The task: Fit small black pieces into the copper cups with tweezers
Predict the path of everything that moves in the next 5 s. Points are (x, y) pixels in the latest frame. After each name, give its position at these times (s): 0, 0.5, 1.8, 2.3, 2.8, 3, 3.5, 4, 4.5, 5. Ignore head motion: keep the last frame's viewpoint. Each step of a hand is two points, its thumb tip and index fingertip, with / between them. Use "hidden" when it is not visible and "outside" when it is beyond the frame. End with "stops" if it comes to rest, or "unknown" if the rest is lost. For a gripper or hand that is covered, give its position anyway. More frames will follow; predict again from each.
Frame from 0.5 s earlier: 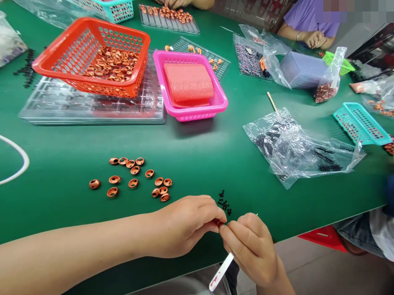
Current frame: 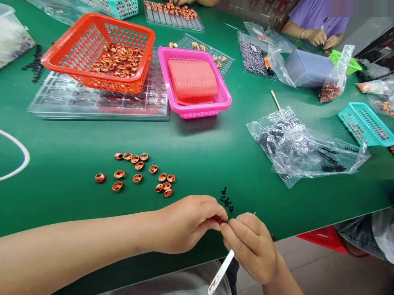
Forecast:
metal tweezers: (231, 255) (226, 251) (255, 271) (268, 267) (231, 241) (228, 244) (228, 246) (249, 254) (253, 261) hidden
single copper cup: (220, 220) (219, 219) (223, 228) (223, 214) (220, 216) (220, 214) (219, 216) (223, 217) (223, 216) (229, 215)
left hand: (176, 221)/(182, 226) (174, 220)/(180, 227) (176, 218)/(181, 227) (177, 217)/(184, 220) (175, 218)/(183, 224) (175, 217)/(182, 223) (173, 218)/(181, 224) (175, 218)/(181, 223) (174, 216)/(180, 222) (178, 216)/(183, 217)
right hand: (186, 242)/(174, 228) (185, 237)/(175, 230) (181, 228)/(183, 239) (195, 225)/(193, 220) (184, 229)/(175, 223) (184, 230)/(174, 222) (181, 229)/(175, 227) (183, 225)/(180, 225) (182, 225)/(175, 223) (185, 222)/(177, 217)

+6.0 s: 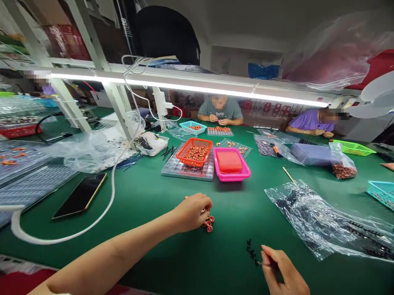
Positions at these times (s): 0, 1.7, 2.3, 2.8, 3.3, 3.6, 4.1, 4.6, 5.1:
metal tweezers: (266, 264) (251, 207) stops
handful of copper cups: hidden hidden hidden hidden (193, 175) (192, 138) hidden hidden hidden
right hand: (219, 257)/(217, 249) (141, 231)/(148, 195) (148, 206)/(148, 210) (141, 202)/(149, 208) (151, 185)/(159, 195) (154, 151)/(158, 151) unknown

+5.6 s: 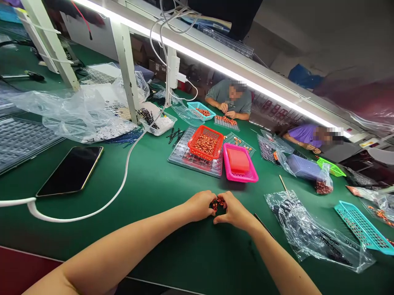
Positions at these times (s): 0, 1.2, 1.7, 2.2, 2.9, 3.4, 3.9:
left hand: (173, 212)/(172, 203) (170, 201)/(170, 198) (170, 206)/(172, 208) (167, 207)/(170, 207) (177, 207)/(179, 214) (164, 180)/(169, 178) (162, 175)/(164, 174)

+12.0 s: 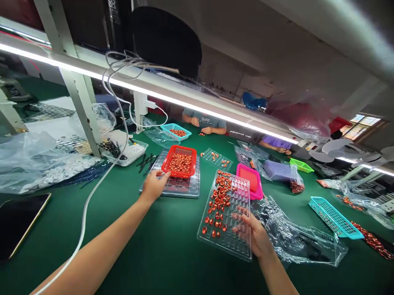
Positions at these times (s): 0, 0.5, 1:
clear plastic grid tray: (227, 214) (215, 232) (216, 229)
large batch of copper cups: (219, 202) (202, 226) (203, 230)
left hand: (122, 172)/(119, 170) (149, 202)/(147, 195) (161, 202)/(160, 196)
right hand: (200, 215)/(195, 206) (187, 236)/(182, 229) (185, 233)/(182, 227)

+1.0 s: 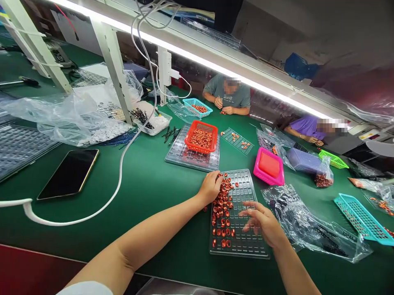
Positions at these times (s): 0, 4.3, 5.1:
clear plastic grid tray: (238, 212) hidden (17, 162)
large batch of copper cups: (222, 210) (211, 210) (211, 210)
right hand: (205, 209)/(199, 203) (196, 228)/(186, 217) (180, 236)/(183, 213)

